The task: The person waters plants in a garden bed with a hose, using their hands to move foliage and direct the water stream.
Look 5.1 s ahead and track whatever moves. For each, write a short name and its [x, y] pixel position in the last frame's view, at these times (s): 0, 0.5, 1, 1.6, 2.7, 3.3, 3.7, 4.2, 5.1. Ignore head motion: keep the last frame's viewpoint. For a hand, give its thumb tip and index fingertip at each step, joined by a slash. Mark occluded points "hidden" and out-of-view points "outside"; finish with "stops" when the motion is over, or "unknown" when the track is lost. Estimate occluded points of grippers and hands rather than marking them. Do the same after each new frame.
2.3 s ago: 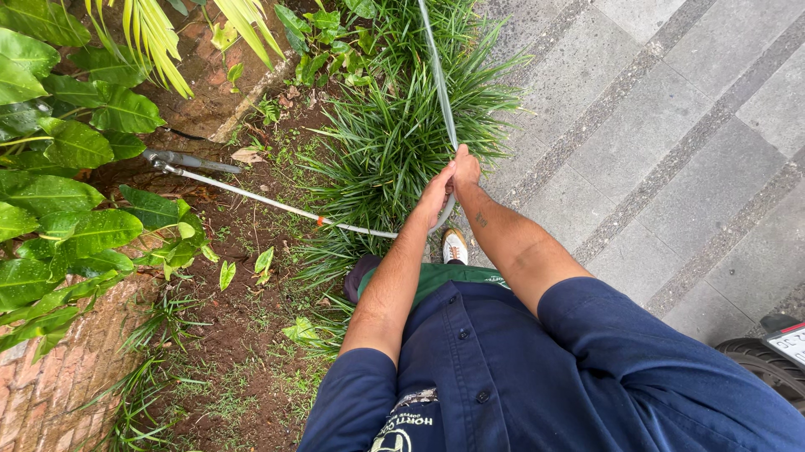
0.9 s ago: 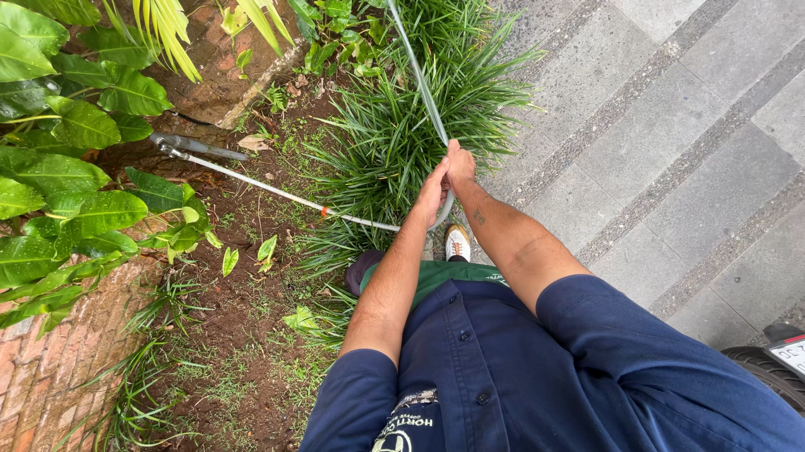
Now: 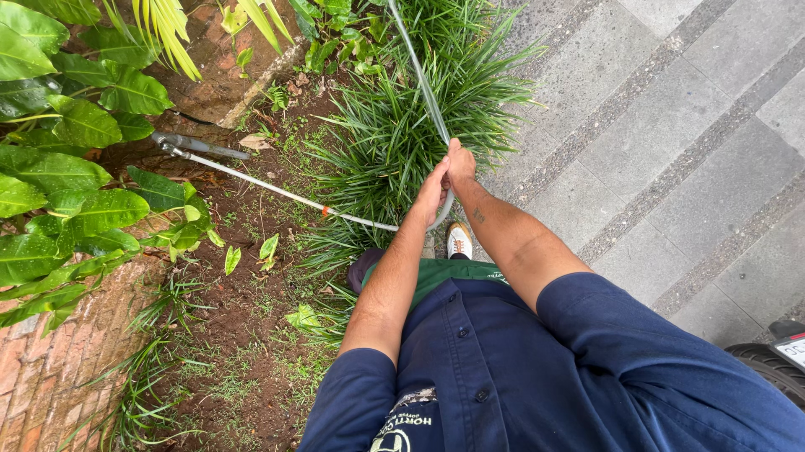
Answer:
left hand: [445, 161]/[455, 176] [447, 159]/[458, 173] [453, 159]/[464, 171] [455, 160]/[466, 172] [459, 156]/[469, 165] [461, 156]/[470, 164] [464, 155]/[474, 165] [464, 154]/[473, 163] [468, 159]/[478, 173]
right hand: [455, 137]/[450, 160] [459, 135]/[453, 159] [467, 138]/[459, 158] [470, 139]/[462, 161] [478, 137]/[461, 156] [480, 137]/[462, 156] [483, 136]/[464, 156] [483, 135]/[465, 155] [489, 142]/[472, 160]

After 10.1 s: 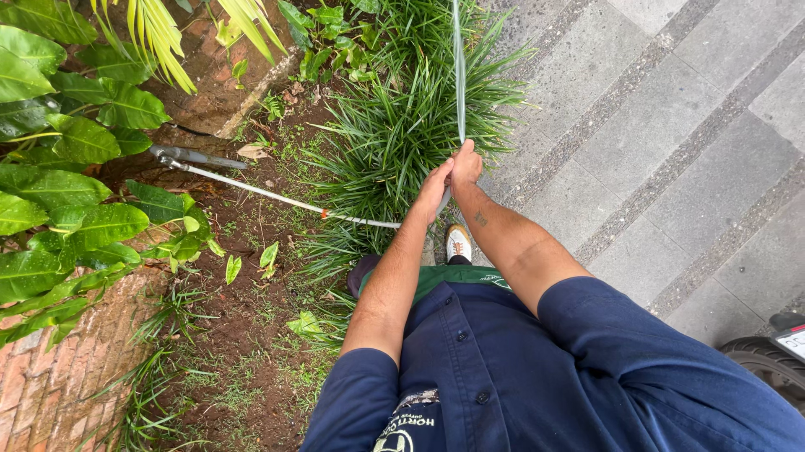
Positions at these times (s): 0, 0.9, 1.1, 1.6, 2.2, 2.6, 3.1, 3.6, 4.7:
left hand: [449, 162]/[461, 169] [448, 176]/[460, 185] [449, 175]/[461, 186] [451, 172]/[462, 183] [448, 171]/[460, 180] [448, 172]/[460, 181] [447, 176]/[460, 187] [442, 179]/[454, 190] [420, 172]/[432, 177]
right hand: [471, 141]/[453, 159] [467, 149]/[451, 170] [470, 151]/[453, 173] [472, 148]/[456, 168] [468, 144]/[451, 168] [467, 145]/[451, 167] [464, 149]/[451, 170] [453, 154]/[443, 174] [426, 140]/[423, 167]

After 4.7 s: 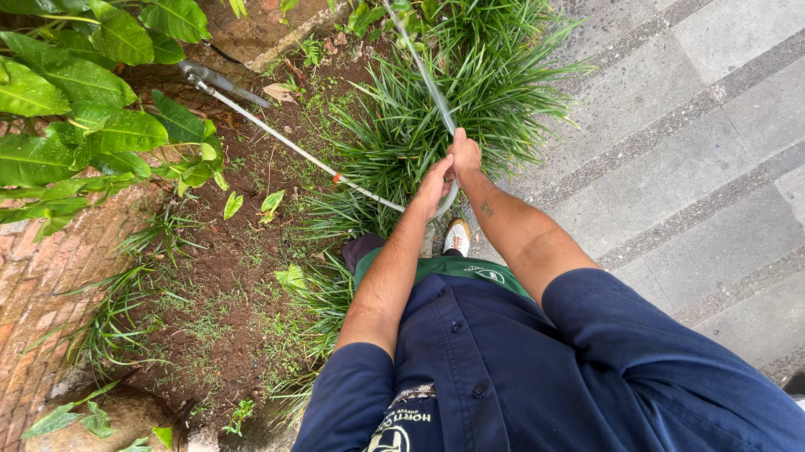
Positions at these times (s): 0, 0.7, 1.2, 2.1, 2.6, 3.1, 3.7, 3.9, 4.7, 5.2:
white garden hose with orange connector: [337, 178] [338, 174] [339, 175] [340, 173] [332, 185] [332, 187] [339, 188] [343, 191] stops
left hand: [448, 159]/[458, 167] [447, 152]/[455, 162] [446, 152]/[454, 159] [440, 147]/[447, 153] [448, 157]/[460, 168] [461, 171]/[471, 179] [468, 189]/[467, 202] [475, 195]/[475, 204] [477, 191]/[485, 200] [476, 185]/[486, 187]
right hand: [461, 128]/[450, 154] [462, 124]/[451, 148] [459, 125]/[449, 147] [454, 119]/[445, 141] [464, 131]/[449, 151] [480, 150]/[463, 166] [479, 175]/[465, 188] [481, 180]/[468, 192] [477, 181]/[469, 192] [474, 177]/[468, 192]

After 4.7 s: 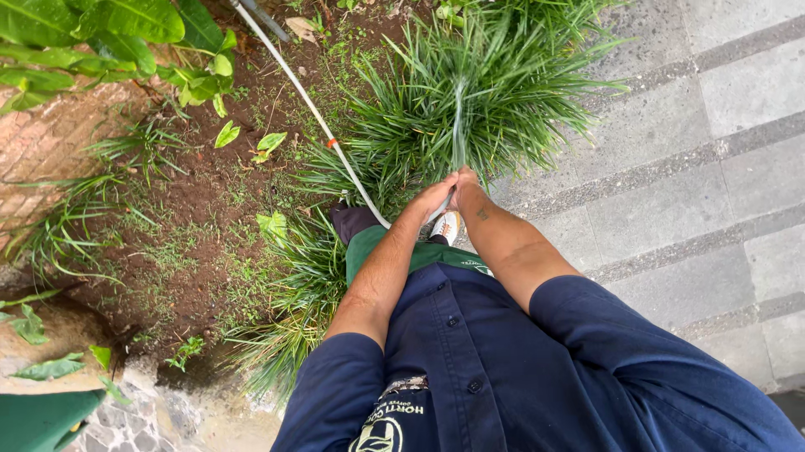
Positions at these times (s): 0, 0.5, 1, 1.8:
white garden hose with orange connector: [332, 143] [327, 140] [332, 157] [309, 137]
left hand: [455, 175]/[461, 187] [456, 169]/[466, 175] [429, 173]/[453, 181] [428, 186]/[428, 193]
right hand: [459, 167]/[448, 175] [457, 162]/[447, 175] [428, 158]/[428, 178] [429, 170]/[415, 186]

